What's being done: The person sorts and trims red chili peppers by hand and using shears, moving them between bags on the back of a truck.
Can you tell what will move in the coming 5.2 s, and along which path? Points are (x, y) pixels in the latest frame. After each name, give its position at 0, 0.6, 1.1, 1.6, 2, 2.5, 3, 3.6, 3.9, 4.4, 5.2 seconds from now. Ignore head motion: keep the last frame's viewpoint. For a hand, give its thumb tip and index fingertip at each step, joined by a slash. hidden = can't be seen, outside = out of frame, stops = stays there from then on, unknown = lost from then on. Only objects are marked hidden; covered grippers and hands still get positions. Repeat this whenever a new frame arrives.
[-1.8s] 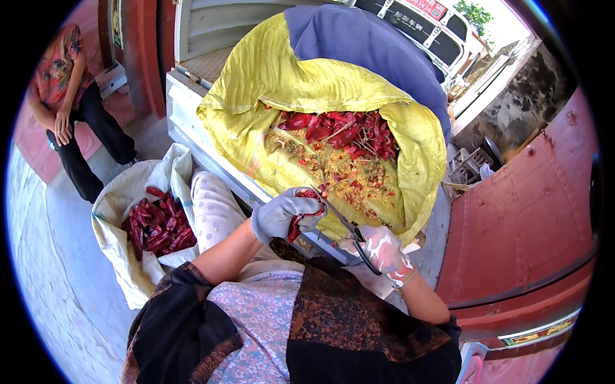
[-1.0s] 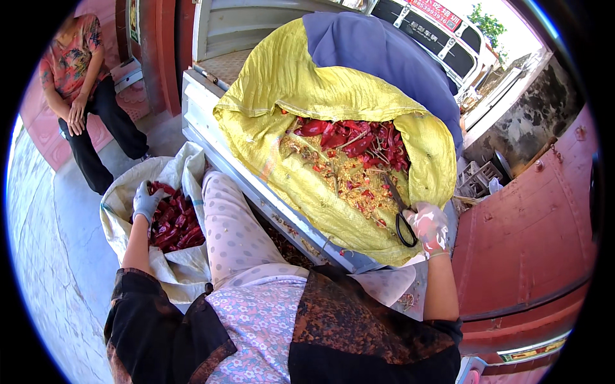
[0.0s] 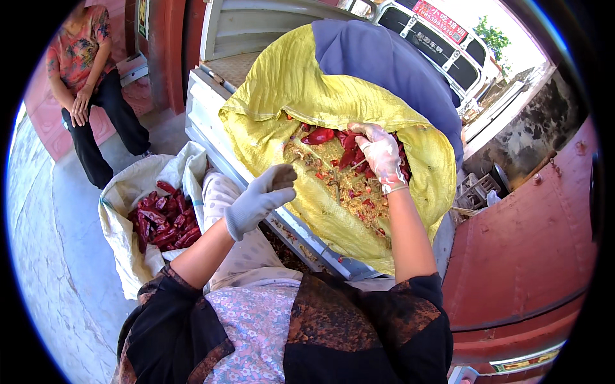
bunch of dried red chili peppers: (352, 146) (321, 193) (325, 193) (334, 199) (325, 194) (310, 190) (303, 193) (321, 197) (329, 184) (332, 187) (338, 198)
left hand: (291, 191)/(293, 169) (328, 186)/(336, 193) (331, 201)/(330, 210) (335, 204)/(330, 216) (327, 199)/(332, 206) (323, 202)/(322, 200) (317, 189)/(317, 199) (328, 176)/(339, 186) (336, 183)/(341, 186) (344, 201)/(347, 194) (343, 210)/(348, 210)
right hand: (357, 137)/(354, 127) (341, 192)/(336, 158) (332, 198)/(335, 184) (345, 193)/(342, 185) (352, 187)/(340, 187) (340, 154)/(346, 157) (349, 152)/(342, 143) (357, 193)/(349, 178) (333, 215)/(323, 206) (348, 186)/(350, 173) (356, 190)/(356, 190)

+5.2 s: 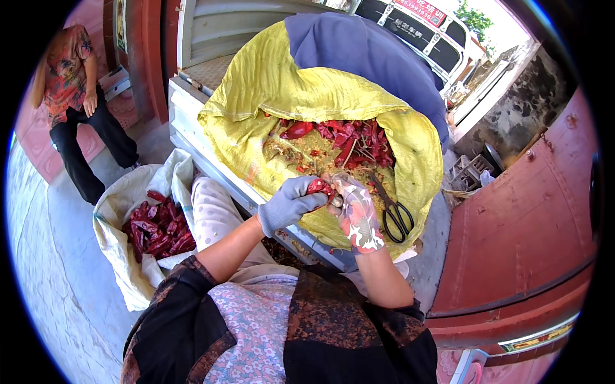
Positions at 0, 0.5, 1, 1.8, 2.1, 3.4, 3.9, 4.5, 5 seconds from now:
bunch of dried red chili peppers: (319, 189) (291, 189) (291, 185) (301, 190) (296, 191) (281, 190) (293, 190) (312, 189) (321, 189)
large red chili pepper: hidden hidden hidden hidden hidden hidden (375, 158) (336, 191) (331, 196)
left hand: (325, 201)/(330, 201) (297, 197)/(305, 190) (306, 195)/(309, 188) (319, 205)/(323, 192) (319, 210)/(322, 202) (298, 204)/(298, 194) (305, 197)/(314, 191) (322, 183)/(335, 186) (327, 212)/(336, 190)
right hand: (336, 179)/(336, 180) (348, 186)/(342, 180) (357, 150)/(353, 143) (322, 192)/(316, 178) (318, 194)/(314, 187) (358, 160)/(357, 155) (388, 149)/(387, 142) (330, 222)/(320, 211) (348, 203)/(357, 183)

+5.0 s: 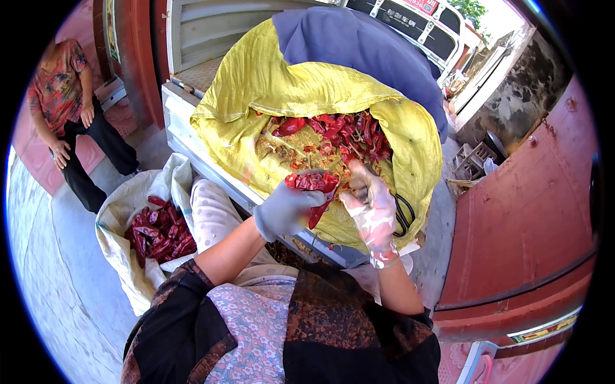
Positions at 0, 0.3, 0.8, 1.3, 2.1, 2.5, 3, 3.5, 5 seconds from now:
bunch of dried red chili peppers: (313, 185) (311, 189) (311, 198) (312, 203) (310, 204) (292, 196) (148, 200) hidden hidden
large red chili pepper: (325, 192) (327, 188) (324, 195) (321, 203) (324, 204) (305, 194) hidden hidden hidden
bunch of small red chili peppers: hidden hidden hidden hidden hidden hidden hidden (320, 162) (296, 182)
left hand: (321, 208)/(330, 185) (322, 203)/(325, 178) (324, 206)/(328, 176) (331, 216)/(331, 208) (325, 220)/(328, 204) (306, 207)/(312, 197) (158, 202)/(156, 197) (214, 191)/(197, 160) (296, 182)/(307, 178)
right hand: (342, 198)/(350, 176) (334, 192)/(330, 171) (343, 192)/(337, 176) (336, 207)/(329, 187) (340, 200)/(327, 192) (347, 189)/(337, 182) (326, 148)/(341, 147) (329, 157)/(327, 153) (351, 193)/(338, 182)

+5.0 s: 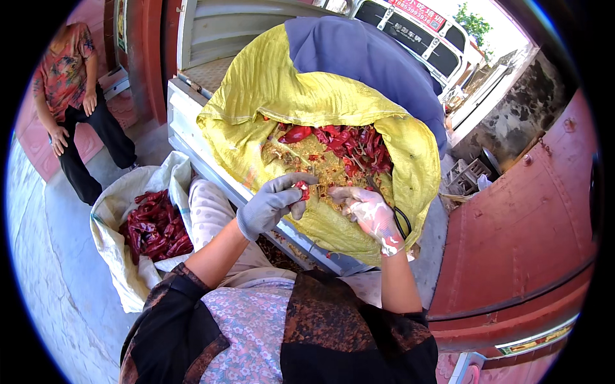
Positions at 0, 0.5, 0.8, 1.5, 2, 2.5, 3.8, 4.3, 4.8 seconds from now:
bunch of small red chili peppers: (302, 190) (304, 206) (306, 203) (325, 189) (311, 193) (297, 186) (314, 195) (321, 195) (298, 201)
left hand: (302, 190)/(312, 187) (296, 201)/(313, 202) (299, 195)/(316, 196) (323, 191)/(330, 178) (314, 187)/(316, 191) (301, 179)/(309, 175) (322, 196)/(329, 203) (325, 193)/(327, 197) (300, 196)/(315, 187)
right hand: (353, 204)/(341, 192) (345, 164)/(348, 160) (360, 158)/(358, 153) (337, 190)/(332, 194) (324, 198)/(324, 203) (338, 160)/(347, 157) (330, 184)/(326, 182) (342, 184)/(327, 180) (354, 164)/(348, 151)

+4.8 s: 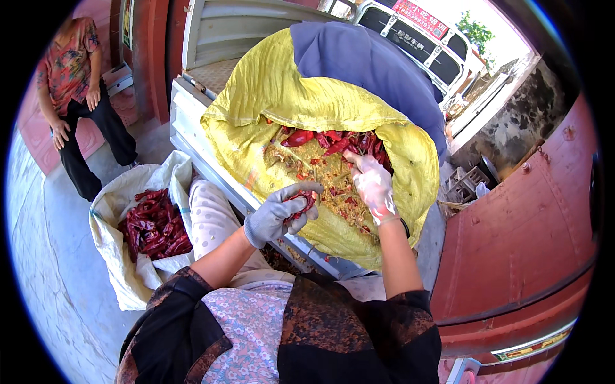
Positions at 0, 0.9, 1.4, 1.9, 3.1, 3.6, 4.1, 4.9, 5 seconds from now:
bunch of small red chili peppers: (301, 204) (315, 197) (325, 195) (321, 190) (330, 204) (323, 203) (323, 210) (178, 182) (153, 197)
left hand: (303, 199)/(318, 190) (319, 193)/(326, 192) (327, 203)/(337, 186) (324, 200)/(332, 175) (335, 215)/(343, 201) (330, 211)/(336, 197) (327, 213)/(334, 210) (179, 175)/(181, 170) (152, 189)/(151, 185)
right hand: (356, 169)/(351, 156) (333, 211)/(321, 200) (347, 184)/(339, 160) (346, 182)/(345, 173) (355, 192)/(346, 188) (346, 190)/(338, 189) (342, 190)/(338, 192) (346, 208)/(349, 208) (356, 190)/(357, 172)

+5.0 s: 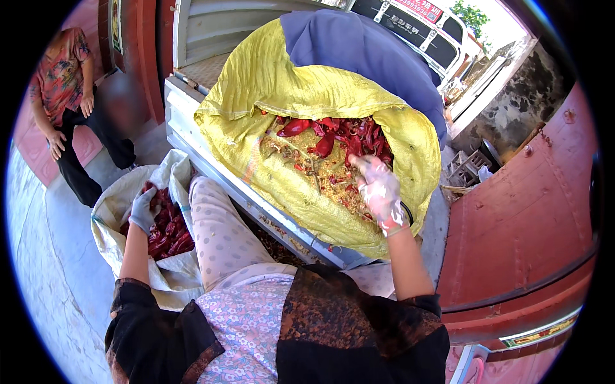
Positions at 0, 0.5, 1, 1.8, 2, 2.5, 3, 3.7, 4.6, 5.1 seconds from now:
broad red chili pepper: (358, 149) (364, 142) (321, 167) (334, 211) (338, 206) (328, 207) (336, 205) (328, 205) (287, 205) (290, 187)
left hand: (152, 189)/(151, 185) (149, 190)/(128, 176) (321, 187)/(319, 154) (329, 229)/(338, 227) (313, 235)/(326, 193) (337, 220)/(338, 205) (335, 215)/(337, 215) (342, 204)/(340, 212) (298, 190)/(306, 196) (308, 198)/(306, 188)
right hand: (356, 177)/(357, 159) (365, 150)/(369, 130) (329, 164)/(330, 159) (344, 206)/(339, 196) (350, 204)/(352, 196) (337, 212)/(338, 198) (348, 191)/(343, 190) (337, 190)/(336, 192) (345, 157)/(335, 149) (348, 142)/(343, 122)

